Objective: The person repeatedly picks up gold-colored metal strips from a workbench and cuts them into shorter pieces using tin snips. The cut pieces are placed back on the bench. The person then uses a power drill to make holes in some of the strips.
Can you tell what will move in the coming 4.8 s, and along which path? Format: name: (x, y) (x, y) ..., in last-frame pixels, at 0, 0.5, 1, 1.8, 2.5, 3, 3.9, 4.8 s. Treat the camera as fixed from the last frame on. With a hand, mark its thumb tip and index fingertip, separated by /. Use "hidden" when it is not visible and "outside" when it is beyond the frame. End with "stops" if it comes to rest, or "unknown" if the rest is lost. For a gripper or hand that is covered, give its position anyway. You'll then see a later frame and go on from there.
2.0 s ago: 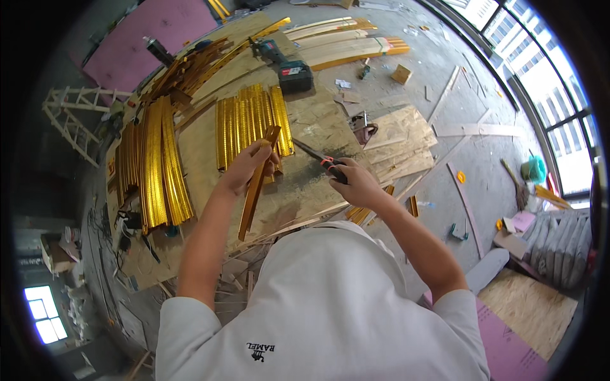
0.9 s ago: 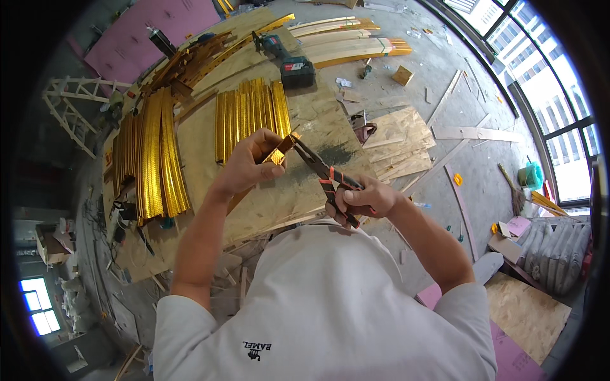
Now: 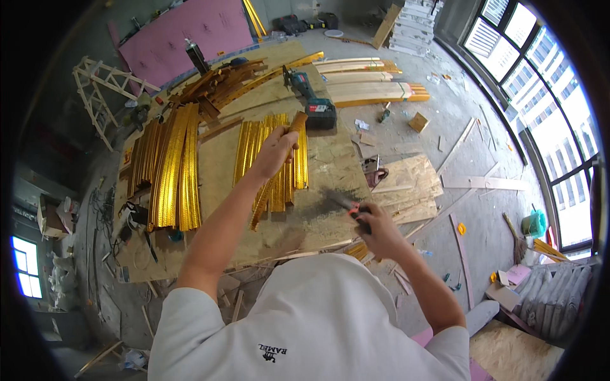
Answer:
long-nose pliers with red and black handles: (351, 208) (351, 193) (342, 189) (343, 196) (350, 211) (354, 197) (381, 237) (378, 232)
short gold metal strip: (278, 167) (290, 203) (281, 212) (279, 207) (281, 214) (293, 194) (224, 99) (224, 99)
left hand: (293, 128)/(295, 140) (321, 170)/(316, 179) (319, 173)/(309, 186) (312, 186)/(314, 173) (319, 200)/(314, 183) (301, 190)/(302, 185) (255, 159)/(244, 156) (253, 149)/(247, 157)
right hand: (359, 230)/(358, 221) (355, 218)/(356, 213) (357, 213)/(351, 208) (347, 218)/(349, 212) (358, 240)/(362, 246) (366, 214)/(354, 224) (380, 248)/(369, 246) (374, 239)/(364, 240)

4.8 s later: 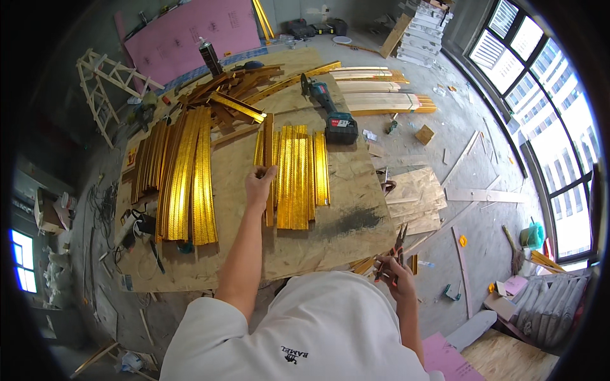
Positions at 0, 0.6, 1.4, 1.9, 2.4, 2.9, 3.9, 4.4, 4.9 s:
long-nose pliers with red and black handles: (396, 251) (391, 250) (364, 224) (365, 229) (358, 231) (349, 212) (362, 229) (384, 227) (348, 246)
short gold metal strip: (269, 169) (246, 178) (307, 215) (312, 222) (305, 231) (286, 229) (301, 232) (327, 197) (311, 173)
left hand: (275, 164)/(266, 170) (231, 158)/(241, 156) (329, 198)/(324, 205) (337, 206)/(330, 217) (334, 210)/(322, 218) (320, 192)/(314, 203) (336, 222)/(330, 205) (294, 179)/(293, 186) (327, 125)/(330, 139)
right hand: (393, 258)/(382, 258) (389, 257)/(381, 257) (371, 248)/(369, 238) (370, 259)/(366, 248) (366, 256)/(360, 251) (359, 235)/(359, 225) (367, 256)/(371, 259) (382, 257)/(385, 255) (373, 253)/(372, 242)

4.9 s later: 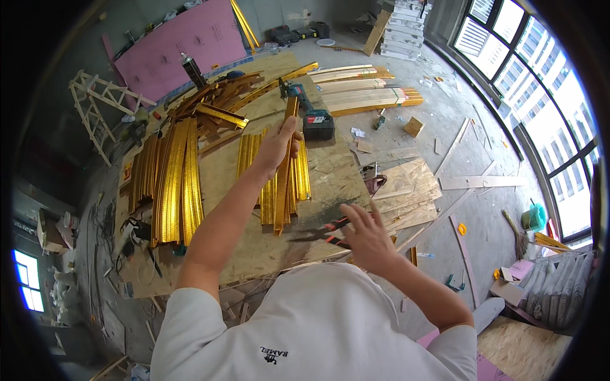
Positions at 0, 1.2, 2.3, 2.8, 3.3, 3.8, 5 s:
long-nose pliers with red and black handles: (324, 233) (341, 193) (347, 205) (357, 220) (363, 224) (378, 240) (353, 228)
short gold metal strip: (285, 167) (282, 214) (287, 218) (288, 211) (279, 199) (231, 106) (231, 106)
left hand: (292, 119)/(298, 133) (321, 177)/(308, 193) (314, 198)/(317, 181) (311, 219)/(317, 187) (258, 174)/(267, 180) (262, 158)/(250, 159) (247, 216)/(247, 213)
right hand: (350, 238)/(348, 228) (355, 212)/(352, 206) (352, 228)/(357, 221) (379, 248)/(372, 256) (366, 237)/(358, 236) (374, 253)/(366, 251) (352, 246)/(350, 245)

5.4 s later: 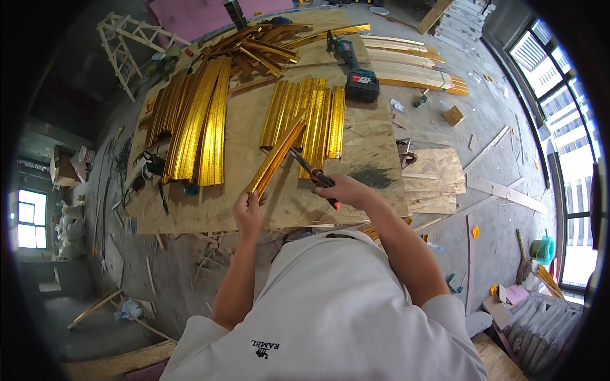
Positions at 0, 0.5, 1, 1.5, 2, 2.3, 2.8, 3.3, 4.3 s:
long-nose pliers with red and black handles: (314, 174) (302, 173) (323, 182) (362, 168) (351, 172) (347, 161) (355, 167) (358, 171) (369, 181)
short gold metal strip: (277, 157) (280, 157) (266, 156) (299, 170) (287, 184) (279, 190) (288, 177) (294, 182) (308, 153)
left hand: (253, 190)/(259, 187) (249, 213)/(247, 200) (264, 101)/(282, 104) (326, 137)/(324, 152) (324, 148)/(320, 162) (323, 140)/(311, 160) (326, 151)/(328, 145) (332, 154)/(331, 145) (323, 155)/(326, 123)
right hand: (315, 192)/(323, 194) (308, 196)/(321, 194) (331, 205)/(330, 192) (364, 195)/(367, 186) (354, 198)/(356, 194) (361, 179)/(360, 176) (357, 192)/(361, 183) (362, 195)/(367, 189) (373, 208)/(369, 220)

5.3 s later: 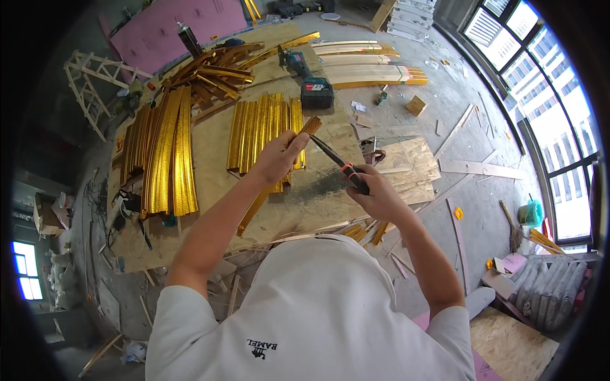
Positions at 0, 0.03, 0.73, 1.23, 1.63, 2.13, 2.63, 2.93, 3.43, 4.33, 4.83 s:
long-nose pliers with red and black handles: (343, 166) (345, 167) (344, 174) (330, 168) (334, 176) (335, 178) (339, 188) (343, 184) (366, 198) (378, 210) (364, 198)
short gold metal strip: (276, 176) (277, 178) (280, 181) (268, 195) (264, 183) (273, 194) (271, 193) (274, 181) (262, 157) (224, 66) (224, 66)
left hand: (302, 133)/(299, 147) (304, 135)/(299, 149) (310, 148)/(300, 166) (306, 152)/(296, 174) (297, 152)/(297, 155) (301, 170)/(304, 156) (302, 180)/(302, 162) (300, 179)/(304, 158) (228, 136)/(241, 133) (290, 180)/(269, 159) (276, 195)/(261, 175)
right hand: (350, 192)/(351, 183) (350, 193)/(351, 184) (350, 203)/(348, 194) (344, 184)/(342, 181) (340, 198)/(342, 187) (340, 203)/(343, 196) (349, 217)/(353, 222) (363, 202)/(353, 216) (369, 211)/(358, 216) (377, 219)/(367, 220) (365, 208)/(356, 213)

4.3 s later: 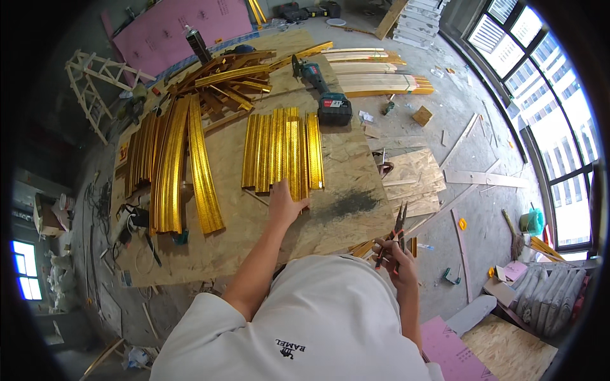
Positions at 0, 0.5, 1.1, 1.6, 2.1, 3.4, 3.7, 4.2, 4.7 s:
long-nose pliers with red and black handles: (396, 233) (383, 222) (379, 217) (367, 199) (365, 206) (353, 205) (355, 210) (371, 215) (322, 246)
short gold metal strip: (295, 160) (290, 169) (278, 202) (309, 202) (308, 203) (302, 214) (304, 213) (307, 202) (287, 177)
left hand: (307, 200)/(286, 177) (293, 215)/(277, 193) (261, 166)/(276, 146) (345, 182)/(334, 177) (349, 188)/(331, 186) (342, 205)/(326, 188) (344, 210)/(326, 189) (331, 200)/(319, 166) (287, 134)/(297, 150)
right hand: (396, 243)/(385, 243) (384, 232)/(375, 236) (380, 229)/(371, 231) (374, 225)/(372, 214) (368, 234)/(366, 226) (359, 226)/(362, 218) (360, 233)/(363, 227) (377, 238)/(373, 245) (350, 250)/(349, 241)

